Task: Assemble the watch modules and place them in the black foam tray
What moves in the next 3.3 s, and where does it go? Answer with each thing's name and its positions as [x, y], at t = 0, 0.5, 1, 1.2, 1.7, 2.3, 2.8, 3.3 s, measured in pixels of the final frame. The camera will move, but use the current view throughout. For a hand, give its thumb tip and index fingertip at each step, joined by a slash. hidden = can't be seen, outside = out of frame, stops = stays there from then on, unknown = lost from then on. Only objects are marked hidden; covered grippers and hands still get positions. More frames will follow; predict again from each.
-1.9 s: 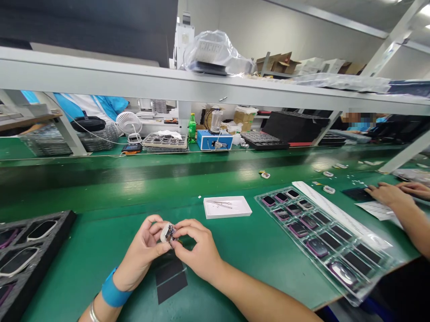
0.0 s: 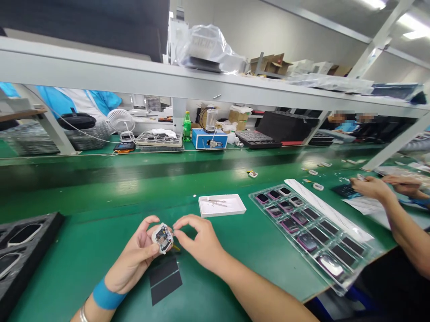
white watch module with attached battery: [163, 238] [164, 237] [163, 234] [147, 222] [155, 229] [161, 233] [169, 243] [154, 238]
left hand: [162, 242]/[158, 219] [163, 243]/[158, 221] [164, 238]/[159, 218] [146, 221]/[147, 208] [153, 230]/[149, 215] [162, 231]/[165, 217] [176, 239]/[179, 229] [163, 233]/[164, 229]
right hand: [178, 229]/[174, 229] [174, 234]/[171, 238] [173, 233]/[170, 236] [171, 241]/[166, 235] [161, 247]/[160, 229] [172, 243]/[166, 233] [172, 233]/[165, 228] [176, 250]/[171, 250]

